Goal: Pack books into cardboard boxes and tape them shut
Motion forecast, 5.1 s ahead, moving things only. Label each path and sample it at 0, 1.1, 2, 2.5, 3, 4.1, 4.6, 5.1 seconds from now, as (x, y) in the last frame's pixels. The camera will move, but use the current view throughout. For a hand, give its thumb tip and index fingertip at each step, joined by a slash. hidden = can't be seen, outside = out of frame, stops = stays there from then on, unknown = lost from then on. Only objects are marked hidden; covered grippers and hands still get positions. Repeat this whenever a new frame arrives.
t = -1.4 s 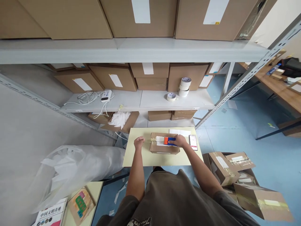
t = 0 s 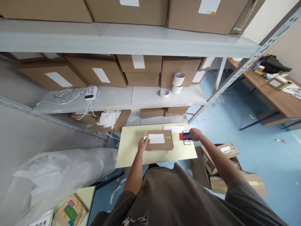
small cardboard box: (159, 140) (149, 143) (164, 140) (152, 139) (148, 144) (155, 142) (142, 146) (155, 143)
orange and blue tape dispenser: (185, 136) (154, 137) (194, 140) (159, 137) (150, 141) (176, 139) (143, 139) (159, 136)
left hand: (147, 137)/(147, 138) (142, 136)/(142, 137) (157, 136)/(157, 138) (136, 136)/(134, 136) (139, 140)/(135, 138) (145, 139)/(144, 138) (136, 137)/(135, 137) (148, 136)/(148, 137)
right hand: (184, 137)/(190, 136) (154, 140)/(159, 136) (193, 140)/(199, 142) (159, 140)/(165, 139) (151, 143)/(155, 141) (176, 140)/(182, 141) (144, 141)/(149, 137) (160, 137)/(165, 135)

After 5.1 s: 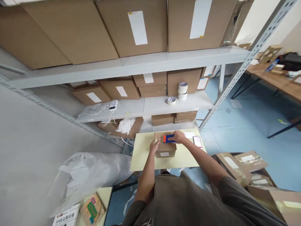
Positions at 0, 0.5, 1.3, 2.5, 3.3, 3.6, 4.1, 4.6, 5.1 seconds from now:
small cardboard box: (165, 146) (164, 143) (163, 144) (165, 138) (163, 140) stops
orange and blue tape dispenser: (168, 139) (190, 137) (182, 148) (187, 152) stops
left hand: (158, 139)/(158, 140) (158, 138)/(158, 140) (157, 139)/(157, 141) (161, 147)/(157, 144) (165, 143)/(162, 137) stops
right hand: (169, 140)/(174, 137) (190, 138)/(193, 135) (183, 146)/(184, 147) (172, 150)/(170, 147) (177, 141)/(178, 137) (180, 137)/(181, 133) (178, 136)/(178, 131) (187, 139)/(187, 134) (187, 137)/(186, 132)

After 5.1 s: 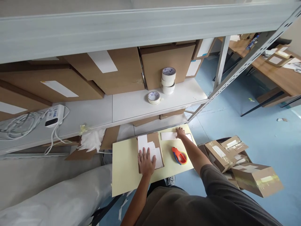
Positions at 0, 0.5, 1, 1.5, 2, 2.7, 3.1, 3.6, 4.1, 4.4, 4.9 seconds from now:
white shipping label: (180, 134) (168, 133) (175, 138) (177, 135) (164, 149) (164, 161) (174, 182) (183, 197) (177, 191) (141, 165) (72, 190)
label backing paper: hidden hidden hidden hidden hidden hidden hidden hidden (181, 172) (180, 163) (120, 163)
left hand: (154, 156)/(149, 148) (155, 148)/(153, 141) (173, 138)/(170, 137) (174, 132)/(173, 126) (162, 154)/(160, 156) (166, 167)/(164, 164) (174, 172)/(168, 162) (175, 182)/(175, 173) (171, 175)/(169, 170) (134, 163)/(134, 162) (72, 189)/(85, 182)
right hand: (177, 137)/(176, 131) (175, 131)/(173, 130) (176, 135)/(177, 136) (182, 135)/(179, 136) (171, 148)/(166, 143) (176, 166)/(174, 165) (179, 173)/(176, 172) (182, 181)/(179, 180) (183, 180)/(181, 177) (188, 166)/(187, 166) (121, 163)/(126, 158)

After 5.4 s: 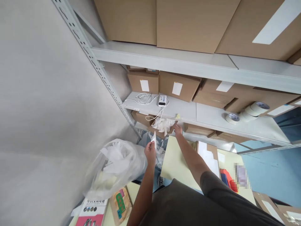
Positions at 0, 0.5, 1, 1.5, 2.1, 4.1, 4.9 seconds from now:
small cardboard box: (207, 160) (207, 160) (207, 160) (207, 160) (207, 160) (211, 146) outside
white shipping label: (154, 139) (187, 144) (213, 151) (213, 151) (211, 150) hidden hidden
left hand: (153, 142)/(155, 143) (188, 149)/(187, 149) (211, 153)/(204, 152) (208, 152)/(208, 151) (208, 152)/(207, 151) (207, 153)/(198, 135) outside

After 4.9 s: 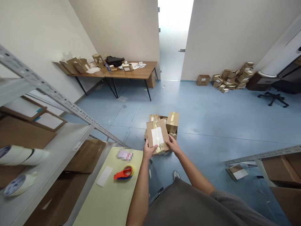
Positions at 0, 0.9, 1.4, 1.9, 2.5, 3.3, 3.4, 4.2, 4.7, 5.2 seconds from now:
small cardboard box: (158, 136) (158, 118) (161, 113) (161, 119) (163, 119) (167, 119) stops
orange and blue tape dispenser: (124, 174) (124, 174) (124, 174) (124, 174) (124, 174) (124, 174) (124, 174) (131, 172) (112, 171) (76, 184)
left hand: (157, 144)/(147, 136) (154, 119)/(150, 114) (159, 112)/(155, 110) (158, 113)/(154, 113) (157, 115)/(154, 114) (105, 165)/(100, 162) (99, 176)/(93, 173) (120, 191)/(119, 189) (104, 195)/(104, 192) outside/(36, 221)
right hand: (165, 141)/(165, 134) (161, 118)/(163, 114) (164, 111)/(165, 109) (164, 116)/(164, 116) (164, 116)/(166, 114) (117, 154)/(112, 150) (113, 161)/(107, 159) (133, 179)/(132, 175) (115, 173)/(115, 170) (74, 196)/(75, 191)

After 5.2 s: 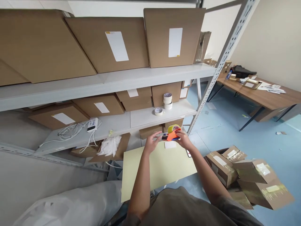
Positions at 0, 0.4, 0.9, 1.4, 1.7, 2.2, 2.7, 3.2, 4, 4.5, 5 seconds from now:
orange and blue tape dispenser: (173, 133) (156, 134) (148, 128) (148, 120) (147, 119) (148, 119) (148, 119) (148, 119) hidden hidden hidden
left hand: (162, 137)/(162, 132) (144, 132)/(147, 133) (129, 129)/(128, 123) (119, 138)/(113, 131) (117, 143)/(115, 136) (127, 155)/(127, 151) (122, 200)/(119, 190) outside outside outside outside
right hand: (172, 139)/(173, 137) (155, 140)/(157, 139) (146, 133)/(147, 129) (148, 123)/(147, 118) (146, 124)/(145, 116) (147, 146)/(147, 139) (142, 172)/(140, 171) outside outside outside unknown

